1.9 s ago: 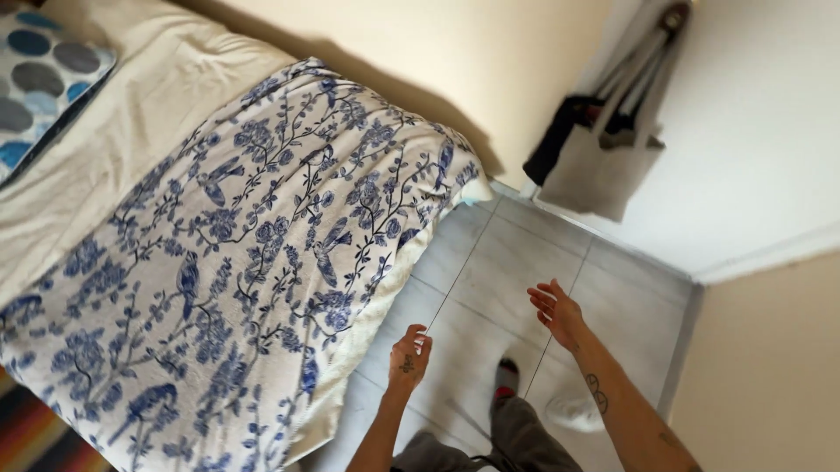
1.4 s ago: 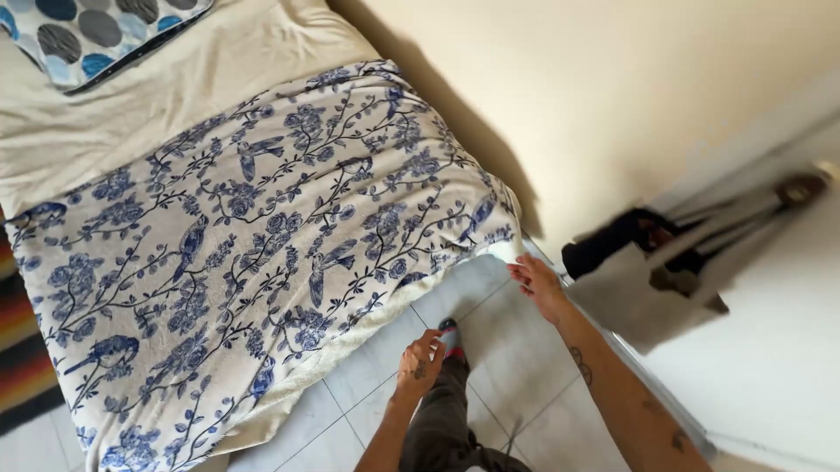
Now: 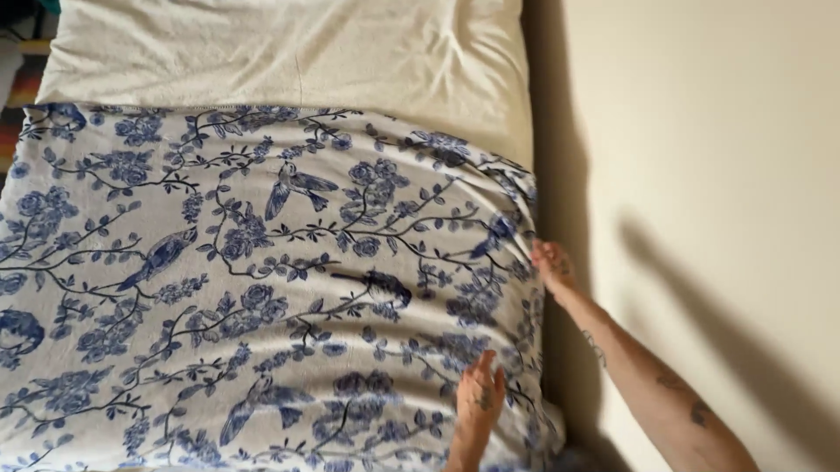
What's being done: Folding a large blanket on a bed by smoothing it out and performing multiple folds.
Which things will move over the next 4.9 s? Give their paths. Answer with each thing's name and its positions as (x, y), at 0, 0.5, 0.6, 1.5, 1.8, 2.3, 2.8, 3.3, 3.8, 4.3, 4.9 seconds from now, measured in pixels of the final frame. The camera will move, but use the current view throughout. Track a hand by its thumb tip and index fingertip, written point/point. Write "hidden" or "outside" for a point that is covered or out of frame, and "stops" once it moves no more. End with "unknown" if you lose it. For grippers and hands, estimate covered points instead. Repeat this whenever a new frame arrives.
white blanket with blue birds and flowers: (269, 295) (326, 242) (329, 240) (363, 193) (366, 196) (326, 229) (309, 289) (313, 325) (311, 336) (279, 336) (235, 333)
left hand: (497, 366)/(494, 352) (532, 308)/(506, 291) (540, 300)/(513, 284) (553, 228)/(546, 214) (553, 250)/(551, 238) (497, 346)/(501, 326) (478, 442)/(451, 403) (463, 446)/(477, 441) (476, 466)/(476, 455) outside (290, 455)/(296, 435)
right hand: (533, 243)/(533, 246) (509, 162)/(501, 160) (495, 167)/(502, 179) (542, 92)/(544, 86) (475, 118)/(480, 108) (465, 158)/(477, 135) (538, 414)/(555, 399) (552, 431)/(565, 436) (564, 430)/(579, 429) (415, 418)/(429, 371) (433, 400)/(453, 354)

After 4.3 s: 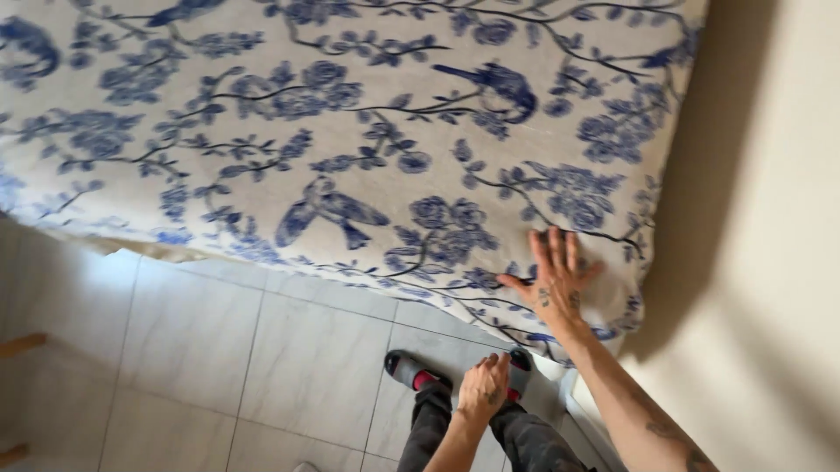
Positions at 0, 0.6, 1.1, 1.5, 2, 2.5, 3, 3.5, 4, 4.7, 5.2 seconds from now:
white blanket with blue birds and flowers: (354, 138) (283, 122) (285, 92) (142, 43) outside outside outside outside outside outside outside
left hand: (504, 370)/(503, 367) (329, 296)/(341, 276) (355, 301)/(363, 290) (235, 272)/(241, 260) (82, 244)/(82, 228) (96, 260)/(103, 261) (103, 269)/(103, 264) (79, 238)/(81, 222) (9, 158)/(17, 150) outside (1, 92)/(12, 95)
right hand: (503, 281)/(534, 232) (514, 275)/(553, 229) (545, 285)/(580, 235) (488, 195)/(494, 198) (108, 177)/(121, 141) (34, 157)/(96, 134) (50, 174)/(111, 132) (105, 203)/(160, 160) (70, 194)/(121, 145) (4, 217)/(24, 208) (6, 215)/(20, 211)

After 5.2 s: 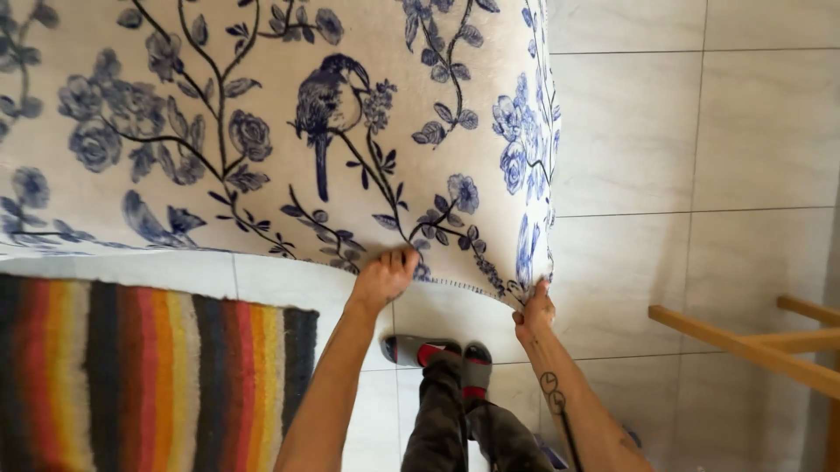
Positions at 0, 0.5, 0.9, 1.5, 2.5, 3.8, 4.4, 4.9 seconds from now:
white blanket with blue birds and flowers: (295, 125) (252, 99) (252, 99) (252, 99) (213, 92) (304, 112) outside outside
left hand: (405, 261)/(404, 259) (406, 285)/(409, 285) (240, 310)/(246, 298) (53, 288)/(51, 273) (51, 284)/(60, 286) (113, 211)/(101, 186) (255, 190)/(252, 146) (303, 401)/(306, 412)
right hand: (545, 283)/(533, 292) (545, 284)/(562, 303) (390, 265)/(407, 253) (255, 265)/(251, 251) (221, 294)/(216, 293) (574, 279)/(563, 290) (462, 320)/(455, 320) (430, 430)/(416, 423)

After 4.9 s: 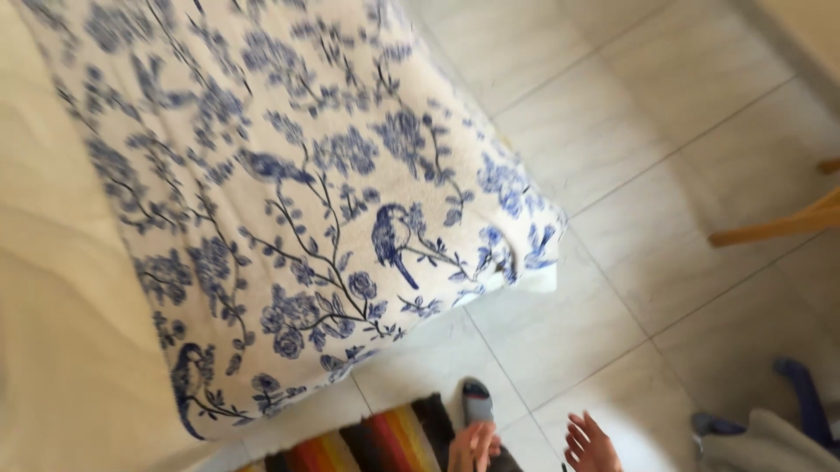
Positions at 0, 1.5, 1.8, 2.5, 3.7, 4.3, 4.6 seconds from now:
light grey fleece blanket: (768, 448) (768, 448) (768, 448) outside (835, 339) outside outside
left hand: (488, 423)/(494, 434) outside outside outside unknown
right hand: (586, 412)/(574, 416) outside outside outside outside unknown

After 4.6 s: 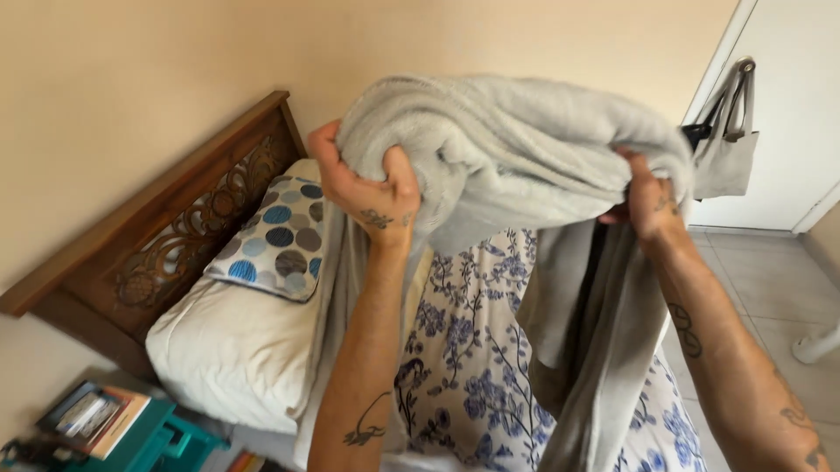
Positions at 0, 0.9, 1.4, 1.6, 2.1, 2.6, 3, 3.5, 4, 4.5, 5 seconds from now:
light grey fleece blanket: (512, 177) (473, 293) (473, 293) (473, 293) (474, 270) (458, 251) (465, 269) (468, 263) (449, 248) stops
left hand: (385, 158)/(356, 127) (442, 271)/(440, 266) (465, 302)/(467, 309) (464, 310)/(466, 324) (475, 287)/(477, 303) (503, 244)/(500, 214) (495, 219)/(502, 206) (448, 202)/(450, 191) (511, 240)/(522, 224) (533, 237)/(530, 235) (523, 225)/(521, 217)
right hand: (617, 142)/(625, 171) (526, 247)/(530, 260) (523, 322)/(532, 327) (515, 310)/(533, 310) (531, 259)/(529, 275) (505, 242)/(502, 240) (527, 251)/(537, 239) (573, 254)/(572, 238) (527, 221)/(519, 208) (528, 199)/(522, 205) (530, 199)/(526, 199)

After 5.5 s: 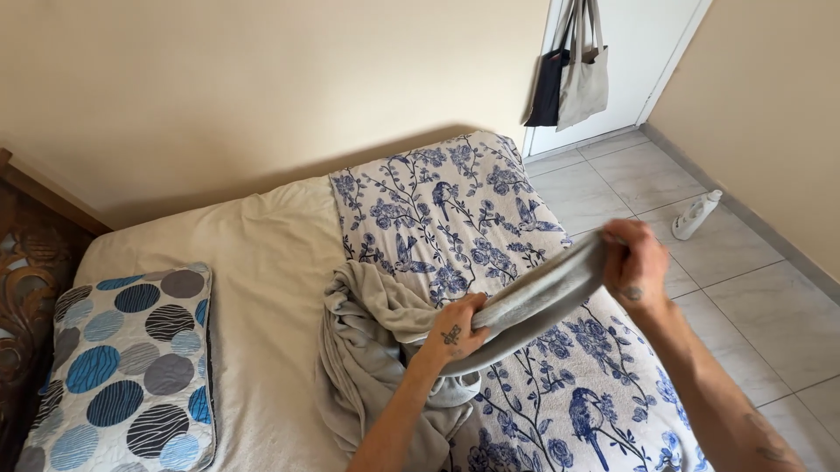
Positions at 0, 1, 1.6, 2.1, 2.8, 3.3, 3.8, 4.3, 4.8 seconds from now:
light grey fleece blanket: (407, 347) (453, 317) (416, 347) (421, 342) (410, 359) (453, 326) (459, 341) (404, 381) (409, 372)
left hand: (485, 329)/(485, 316) (427, 293)/(428, 280) (456, 279)/(445, 269) (462, 299)/(454, 295) (471, 295)/(472, 282) (425, 339)/(425, 313) (389, 327)/(379, 314) (434, 313)/(433, 323) (446, 340)/(433, 311)
right hand: (611, 232)/(604, 225) (645, 152)/(649, 166) (468, 284)/(463, 266) (521, 255)/(517, 247) (481, 299)/(480, 283) (632, 213)/(638, 207) (621, 267)/(622, 244) (449, 332)/(447, 311) (502, 305)/(498, 310)

